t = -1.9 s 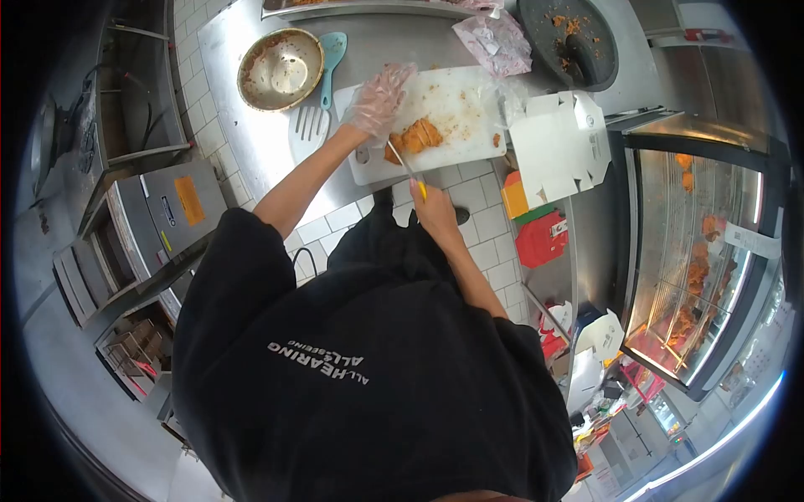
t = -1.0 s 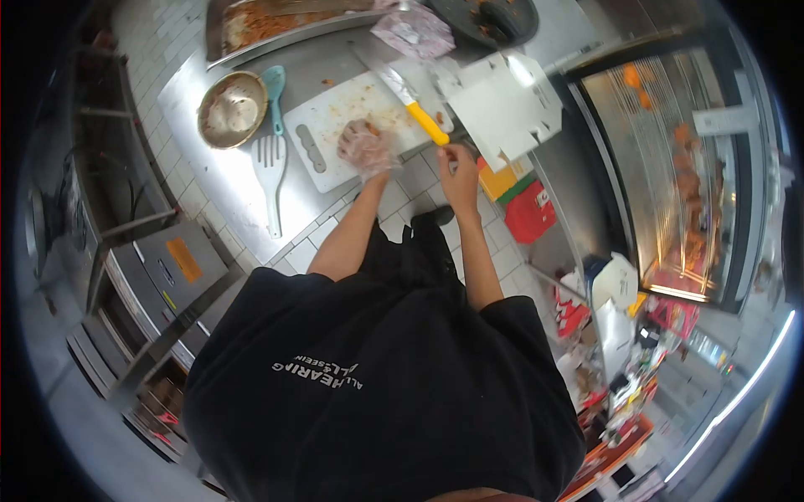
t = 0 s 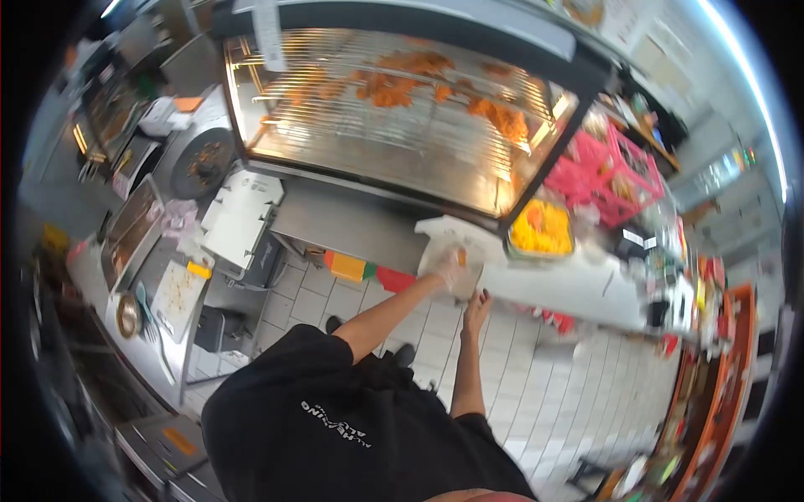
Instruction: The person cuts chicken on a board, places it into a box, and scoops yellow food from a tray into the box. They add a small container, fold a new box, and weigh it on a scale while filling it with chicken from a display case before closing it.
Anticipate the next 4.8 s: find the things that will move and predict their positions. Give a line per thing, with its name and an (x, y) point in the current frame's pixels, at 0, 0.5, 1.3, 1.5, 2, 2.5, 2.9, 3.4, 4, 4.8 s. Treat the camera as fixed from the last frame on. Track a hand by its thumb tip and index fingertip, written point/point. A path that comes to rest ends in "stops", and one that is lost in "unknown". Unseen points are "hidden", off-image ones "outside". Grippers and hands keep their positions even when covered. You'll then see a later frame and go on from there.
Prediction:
cut chicken pieces: (459, 257) (461, 265) (464, 275) stops
pink serving spoon: (536, 218) (536, 218) (536, 218) (536, 218) (536, 218) (566, 210) (543, 218) (530, 224) (528, 226) (551, 234)
left hand: (472, 268)/(466, 256) (476, 267)/(469, 263) (412, 214)/(403, 218) (425, 255)/(411, 254) (447, 251)/(435, 253) (559, 262)/(553, 250) (544, 271)/(533, 247) (538, 277)/(528, 250) unknown
right hand: (476, 288)/(487, 285) (484, 268)/(477, 273) (449, 262)/(448, 258) (518, 243)/(518, 241) (552, 229)/(553, 232) (567, 216)/(566, 216) (548, 223)/(546, 221) (532, 227)/(529, 226) (536, 226)/(534, 227) (559, 240)/(552, 241)

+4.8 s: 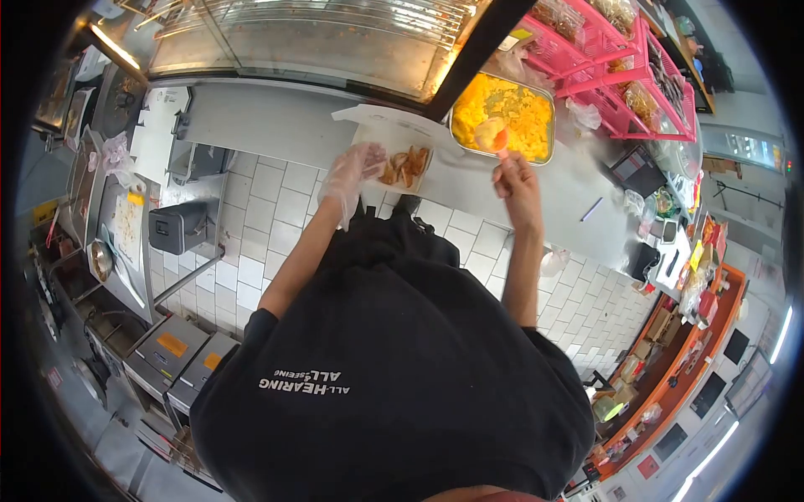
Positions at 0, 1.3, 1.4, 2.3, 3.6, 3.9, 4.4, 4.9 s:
open white takeaway box with blue sides: (394, 149) (374, 149) (379, 153) (396, 150) stops
pink serving spoon: (499, 142) (503, 103) stops
scoop of yellow food: (487, 133) (411, 149) stops
small clear packet of greens: hidden hidden hidden (696, 57) hidden hidden (604, 167) (427, 181)
small packet of brown sauce: hidden hidden hidden hidden hidden hidden (599, 159) (449, 179)
left hand: (375, 143)/(388, 147) (396, 140)/(390, 138) (386, 149)/(379, 138) (431, 184)/(425, 183) (434, 246)/(427, 242) (426, 242)/(417, 239) (421, 223)/(414, 217) (331, 204)/(332, 199)
right hand: (509, 155)/(498, 153) (584, 151)/(583, 148) (677, 160)/(673, 161) (702, 71)/(697, 66) (602, 84)/(605, 81) (613, 108)/(616, 105) (613, 169)/(612, 147) (428, 171)/(440, 167)

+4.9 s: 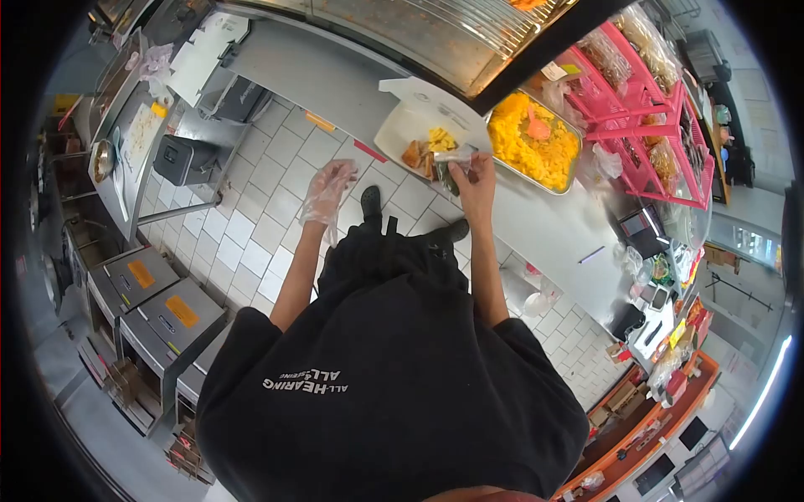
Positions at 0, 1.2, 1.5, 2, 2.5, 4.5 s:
left hand: (350, 166)/(352, 162) (399, 113)/(386, 121) (333, 115)/(348, 126) (285, 292)/(287, 292) (240, 268)/(247, 271) (529, 382)/(523, 377)
right hand: (454, 160)/(467, 160) (460, 153)/(471, 152) (392, 200)/(396, 207) (346, 242)/(351, 244) (279, 260)/(271, 246) (462, 420)/(461, 418)

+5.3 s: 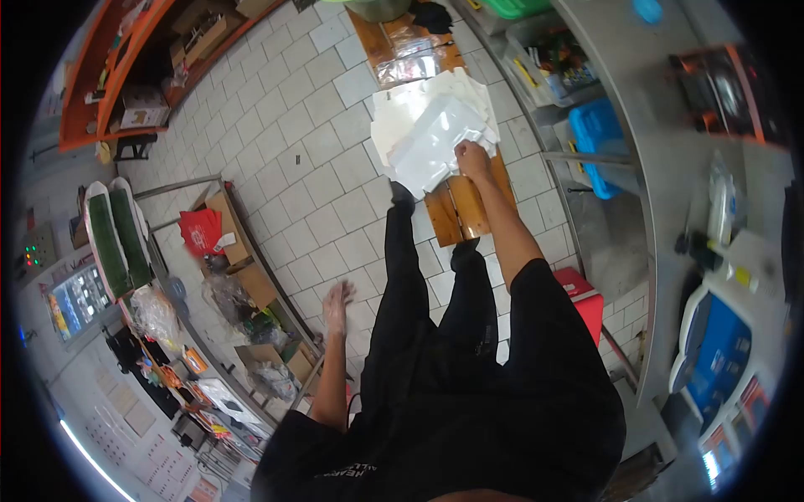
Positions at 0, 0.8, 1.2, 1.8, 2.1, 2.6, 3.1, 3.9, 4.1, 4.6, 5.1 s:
orange, green and white folding box: (433, 125) (398, 132) (369, 86) (459, 273) (429, 417) (406, 480) (418, 495) outside outside outside outside
clear plastic wrapper: (436, 142) (416, 140) (440, 146) (440, 146) (440, 146) (440, 146) hidden hidden hidden hidden hidden
left hand: (339, 281)/(347, 278) (348, 165)/(356, 171) (341, 72)/(338, 60) (482, 241)/(502, 228) (455, 441)/(460, 439) (407, 501)/outside outside outside outside outside outside
right hand: (455, 147)/(458, 147) (395, 110)/(393, 103) (368, 58)/(367, 56) (521, 252)/(524, 251) (486, 440)/(493, 432) outside/(428, 501) outside outside outside outside outside

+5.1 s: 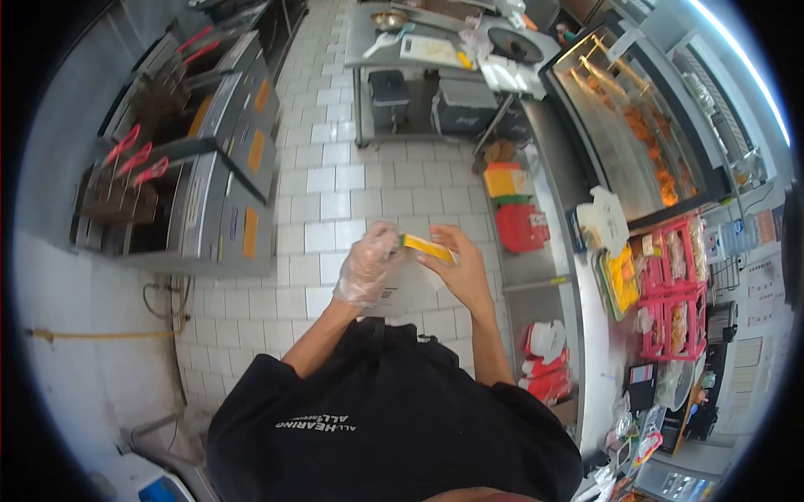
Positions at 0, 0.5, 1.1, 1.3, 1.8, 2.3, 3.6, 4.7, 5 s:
orange, green and white folding box: (412, 274) (399, 141) (423, 29) (438, 30) (440, 16) (427, 18) (468, 24) (444, 23) (454, 23)
left hand: (400, 251)/(396, 242) (371, 103)/(355, 84) (392, 40)/(401, 30) (403, 32)/(412, 25) (408, 12)/(412, 8) outside (451, 12)/(443, 12) (462, 32)/(456, 34) (470, 34)/(466, 37)
right hand: (423, 253)/(431, 241) (411, 119)/(415, 119) (413, 44)/(420, 37) (418, 26)/(416, 30) (417, 14)/(421, 16) (414, 13)/(424, 12) (472, 29)/(485, 25) (472, 25)/(473, 24) (486, 26)/(486, 25)

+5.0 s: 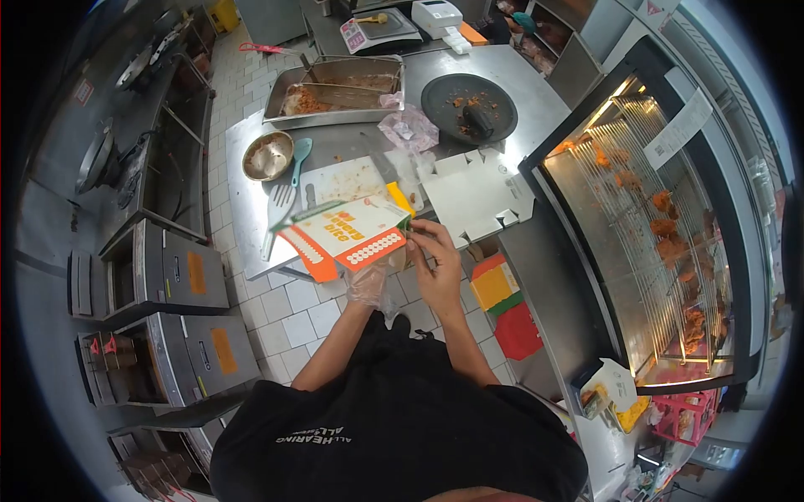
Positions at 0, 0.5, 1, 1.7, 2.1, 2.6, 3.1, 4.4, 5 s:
orange, green and white folding box: (349, 236) (454, 177) (504, 154) (498, 130) (488, 129) (484, 167) (439, 288) (192, 340) (160, 328)
left hand: (389, 237)/(384, 227) (479, 209)/(476, 190) (489, 156)/(491, 156) (481, 125)/(477, 121) (478, 129)/(469, 125) (460, 151)/(460, 144) (426, 272)/(426, 249) (172, 332)/(170, 324) (152, 344)/(150, 337)
right hand: (413, 237)/(412, 229) (499, 176)/(498, 169) (516, 128)/(519, 129) (508, 129)/(507, 120) (511, 128)/(509, 132) (505, 156)/(518, 149) (438, 251)/(437, 236) (188, 298)/(189, 296) (156, 323)/(154, 321)

